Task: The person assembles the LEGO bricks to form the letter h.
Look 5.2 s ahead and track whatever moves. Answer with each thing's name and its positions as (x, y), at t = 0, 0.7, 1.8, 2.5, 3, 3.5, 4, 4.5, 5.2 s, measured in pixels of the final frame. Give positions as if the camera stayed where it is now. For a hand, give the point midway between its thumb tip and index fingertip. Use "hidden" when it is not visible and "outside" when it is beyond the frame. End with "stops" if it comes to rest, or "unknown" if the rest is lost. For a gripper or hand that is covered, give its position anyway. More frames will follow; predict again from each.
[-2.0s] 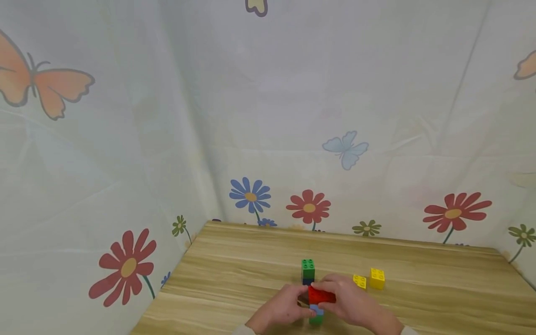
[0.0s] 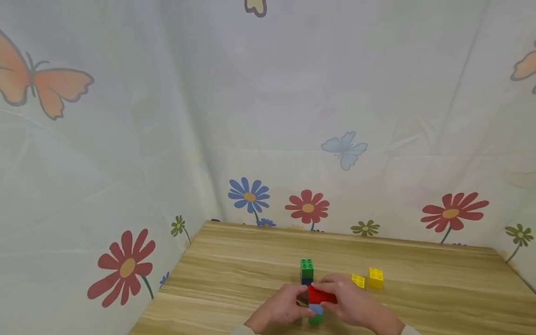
right hand: (308, 293) (308, 293) (308, 294) (307, 288) (311, 267) (308, 262) (304, 261) (300, 263) (304, 266)

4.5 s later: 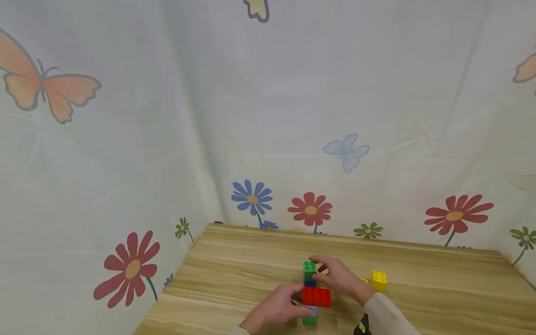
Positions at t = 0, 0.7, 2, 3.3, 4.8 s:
green and dark blue brick stack: (310, 274) (314, 274) (328, 287) (335, 303) (335, 306)
left hand: (308, 299) (308, 301) (312, 294) (317, 293) (321, 287)
right hand: (302, 265) (307, 268) (318, 283) (326, 295) (327, 297)

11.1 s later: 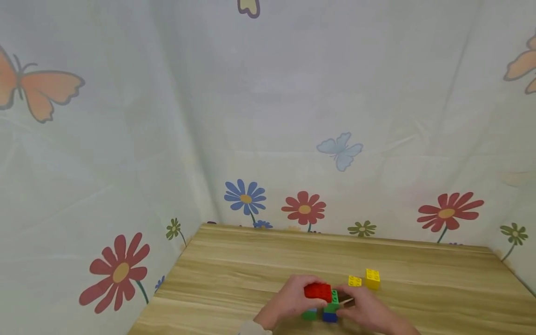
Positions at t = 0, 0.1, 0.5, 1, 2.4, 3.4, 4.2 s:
yellow square brick: (372, 278) (372, 278) (372, 278) (372, 278) (373, 279) (369, 277) (347, 281)
left hand: (322, 289) (321, 288) (313, 287) (308, 289) stops
right hand: (323, 297) (326, 297) (339, 289) (353, 277) (363, 275) (359, 273) (335, 277)

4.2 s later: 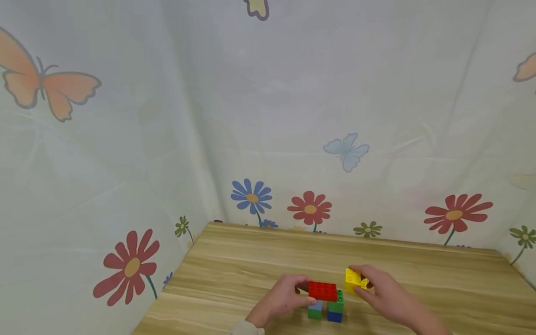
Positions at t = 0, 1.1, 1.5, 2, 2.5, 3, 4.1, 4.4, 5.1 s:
yellow square brick: (353, 280) (326, 283) (323, 283) (323, 283) (318, 282) stops
right hand: (341, 276) (317, 279) (313, 278) (315, 279) (310, 278) stops

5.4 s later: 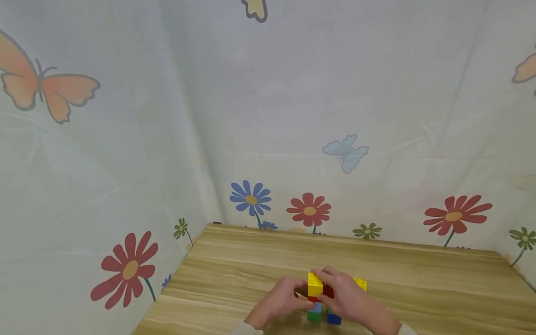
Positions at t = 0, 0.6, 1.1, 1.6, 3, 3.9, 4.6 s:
right hand: (307, 281) (307, 281) (307, 280) (312, 280) (347, 279) (347, 283) (342, 278)

